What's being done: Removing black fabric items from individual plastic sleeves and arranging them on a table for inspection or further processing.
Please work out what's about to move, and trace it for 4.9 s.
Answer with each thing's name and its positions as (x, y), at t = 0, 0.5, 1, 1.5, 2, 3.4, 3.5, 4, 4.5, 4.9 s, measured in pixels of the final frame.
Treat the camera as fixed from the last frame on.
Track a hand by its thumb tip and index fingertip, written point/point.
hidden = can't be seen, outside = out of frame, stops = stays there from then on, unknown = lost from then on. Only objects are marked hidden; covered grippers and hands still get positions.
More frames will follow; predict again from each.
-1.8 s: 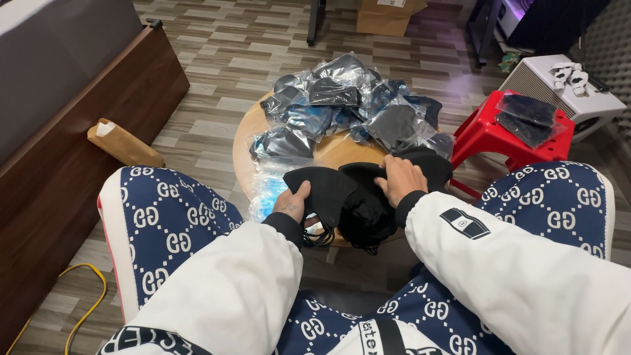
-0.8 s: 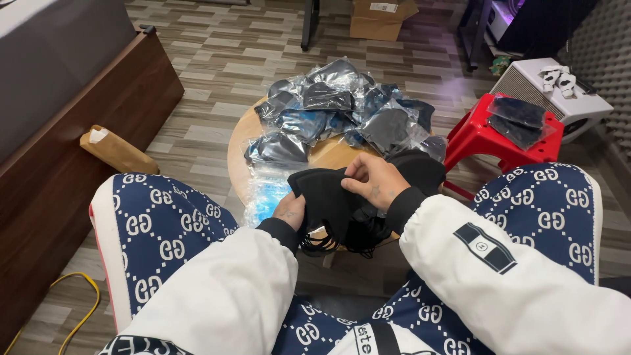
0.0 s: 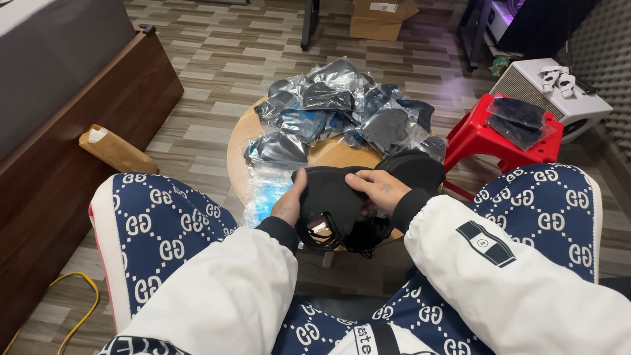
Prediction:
stack of black fabric masks: (328, 197) (328, 196) (311, 195) (315, 196) (315, 195) (329, 197) (330, 196) (330, 194) (332, 194) (314, 198)
left hand: (313, 167)/(314, 177) (294, 160)/(315, 160) (300, 184)/(296, 192) (307, 182)/(297, 189) (309, 182)/(300, 189) (310, 176)/(306, 192) (308, 176)/(307, 189) (296, 159)/(312, 157) (315, 173)/(316, 182) (300, 188)/(293, 195)
right hand: (345, 179)/(345, 188) (344, 175)/(339, 187) (359, 181)/(361, 177) (366, 196)/(374, 169) (374, 177)/(379, 168) (346, 176)/(350, 178) (346, 175)/(346, 184) (346, 173)/(340, 182) (346, 169)/(346, 181) (365, 189)/(367, 178)

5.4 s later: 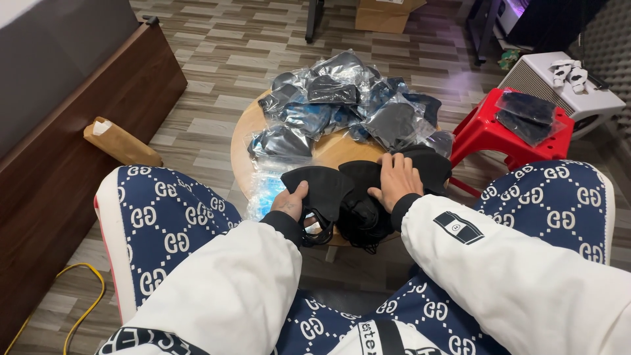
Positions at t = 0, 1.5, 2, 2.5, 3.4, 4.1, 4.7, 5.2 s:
stack of black fabric masks: (319, 191) (320, 196) (335, 194) (336, 194) (335, 191) (322, 192) (321, 189) (317, 185)
black fabric mask: (363, 183) (329, 189) hidden hidden hidden hidden hidden hidden
black fabric mask: hidden hidden hidden hidden hidden hidden (361, 183) (387, 177)
left hand: (305, 183)/(297, 189) (317, 173)/(307, 179) (327, 165)/(324, 180) (328, 167)/(321, 181) (308, 155)/(322, 156) (308, 179)/(298, 187) (312, 176)/(298, 183) (310, 173)/(296, 181)
right hand: (372, 190)/(382, 163) (351, 177)/(348, 175) (355, 179)/(359, 174) (354, 174)/(351, 181) (351, 168)/(346, 184) (369, 180)/(373, 167) (371, 178)/(379, 162) (404, 155)/(403, 149)

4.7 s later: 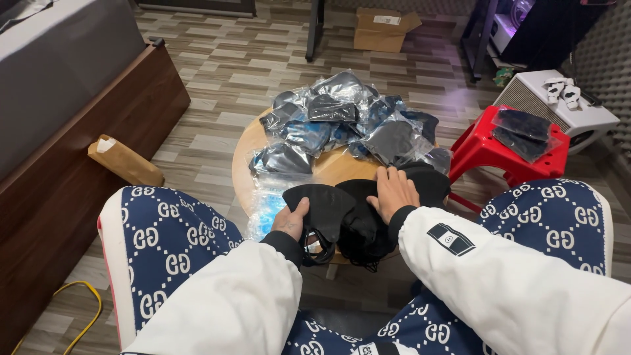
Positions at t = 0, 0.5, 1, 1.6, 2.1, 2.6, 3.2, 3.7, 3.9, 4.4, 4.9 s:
stack of black fabric masks: (321, 208) (317, 205) (323, 215) (338, 214) (338, 208) (341, 207) (350, 197) (385, 182) stops
black fabric mask: (361, 201) (386, 196) (333, 209) hidden hidden hidden hidden hidden hidden hidden hidden
left hand: (312, 195)/(298, 202) (310, 193)/(296, 200) (323, 197)/(315, 195) (303, 182)/(314, 203) (314, 176)/(316, 179) (308, 176)/(316, 176) (325, 200)/(321, 196) (298, 215)/(291, 209) (305, 231)/(292, 218) (288, 211)/(272, 201) (281, 209)/(260, 203)
right hand: (370, 197)/(378, 180) (402, 174)/(401, 169) (349, 196)/(352, 190) (352, 195)/(357, 191) (354, 188)/(348, 196) (356, 184)/(353, 190) (357, 185)/(364, 185) (386, 178)/(394, 179) (392, 179)/(402, 180) stops

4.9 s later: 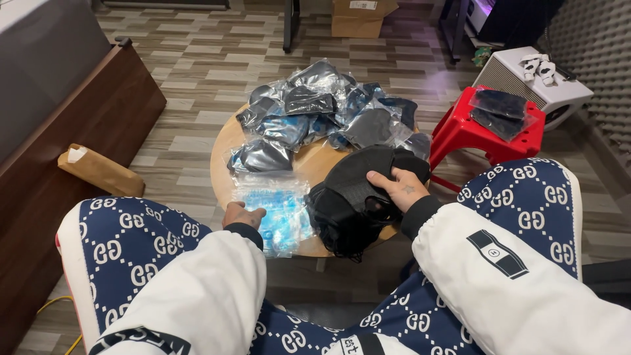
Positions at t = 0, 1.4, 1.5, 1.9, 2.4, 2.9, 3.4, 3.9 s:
stack of black fabric masks: (361, 176) (348, 156) (347, 163) (346, 177) (331, 197) (327, 203) (327, 187) (299, 168)
clear plastic sleeve: (276, 212) (305, 215) (305, 215) (317, 218) (324, 203) (326, 197) (330, 184) (298, 165)
left hand: (262, 209)/(240, 204) (304, 191)/(299, 186) (307, 192)/(301, 188) (324, 203)/(316, 193) (326, 185)/(318, 177) (323, 178)/(301, 140) (313, 175)/(306, 169) (287, 164)/(280, 165)
right hand: (369, 173)/(376, 172) (353, 148)/(356, 140) (350, 156)/(351, 148) (341, 176)/(339, 170) (336, 195)/(329, 184) (342, 199)/(336, 195) (338, 180)/(340, 181) (369, 155)/(366, 157)

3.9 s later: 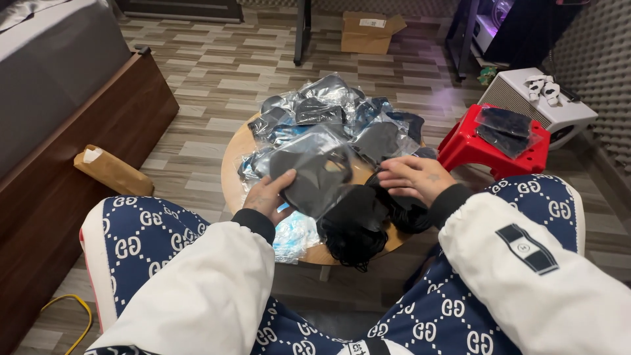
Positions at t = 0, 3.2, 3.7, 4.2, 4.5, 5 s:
left hand: (301, 173)/(293, 174) (304, 200)/(305, 202) (297, 201)/(295, 208) (282, 205)/(286, 198) (296, 204)/(297, 232) (303, 215)/(290, 241)

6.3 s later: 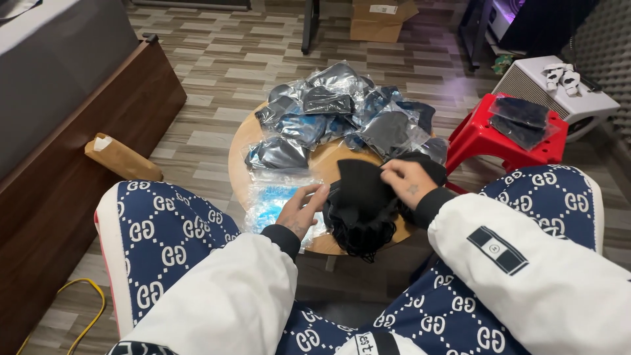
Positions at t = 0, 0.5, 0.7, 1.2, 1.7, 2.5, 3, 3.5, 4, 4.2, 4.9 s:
black fabric mask: (363, 187) (310, 203) (310, 206) (311, 208) (311, 211) (302, 194) (325, 210) (337, 206) (334, 204) (330, 206) (314, 209)
black fabric mask: hidden (354, 197) (354, 197) (354, 197) (355, 198) (341, 213) (330, 208) (337, 206) (334, 204) (330, 206) (314, 209)
left hand: (331, 186)/(321, 190) (311, 192)/(304, 198) (312, 196)/(299, 198) (312, 200)/(303, 199) (312, 201)/(303, 200) (313, 192)/(304, 197) (308, 166)/(313, 199) (310, 172)/(309, 173) (304, 171)/(315, 171) (326, 182)/(326, 191) (306, 200)/(296, 208)
right hand: (383, 170)/(379, 169) (367, 192)/(361, 187) (369, 199)/(366, 184) (368, 205)/(368, 177) (372, 191)/(379, 182) (364, 191)/(356, 188) (352, 194)/(354, 192) (354, 188)/(349, 192) (350, 186)/(343, 191) (346, 185)/(341, 190) (365, 206)/(366, 182)

